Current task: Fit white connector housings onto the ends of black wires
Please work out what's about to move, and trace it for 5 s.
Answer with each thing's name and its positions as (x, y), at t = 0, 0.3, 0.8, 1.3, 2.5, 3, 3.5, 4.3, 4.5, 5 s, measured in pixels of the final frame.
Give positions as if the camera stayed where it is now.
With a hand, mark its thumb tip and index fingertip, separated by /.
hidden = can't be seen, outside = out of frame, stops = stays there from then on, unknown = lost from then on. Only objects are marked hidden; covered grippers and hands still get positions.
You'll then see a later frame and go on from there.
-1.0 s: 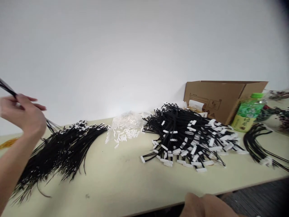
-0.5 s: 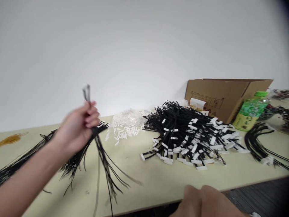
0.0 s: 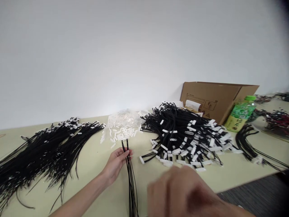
bunch of black wires: (131, 181) (130, 179) (136, 178) (131, 184) (134, 185) (134, 186) (133, 184) (133, 186) (132, 185) (129, 184)
left hand: (130, 151)/(129, 150) (129, 154)/(130, 151) (122, 148)/(124, 148) (125, 156)/(126, 159) (125, 152)/(127, 156) (126, 152)/(127, 157) (125, 151)/(126, 155) (126, 151)/(125, 156) stops

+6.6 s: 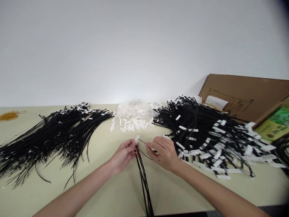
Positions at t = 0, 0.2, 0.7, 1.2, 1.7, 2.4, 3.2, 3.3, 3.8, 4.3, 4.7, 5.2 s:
right hand: (147, 145)/(149, 149) (148, 145)/(151, 150) (149, 145)/(152, 151) (149, 145)/(152, 150) (147, 145)/(148, 147) (148, 144)/(146, 146) (144, 155)/(138, 154) (146, 151)/(140, 150) (186, 113)/(185, 108) (152, 140)/(154, 145) stops

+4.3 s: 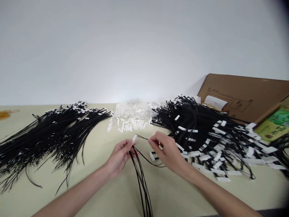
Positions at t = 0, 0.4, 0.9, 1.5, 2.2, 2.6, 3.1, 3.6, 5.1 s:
right hand: (151, 141)/(152, 147) (151, 143)/(151, 150) (151, 143)/(151, 149) (151, 144)/(151, 150) (151, 145)/(150, 151) (151, 144)/(151, 151) (150, 145)/(151, 152) (150, 146)/(151, 153) (151, 145)/(148, 148)

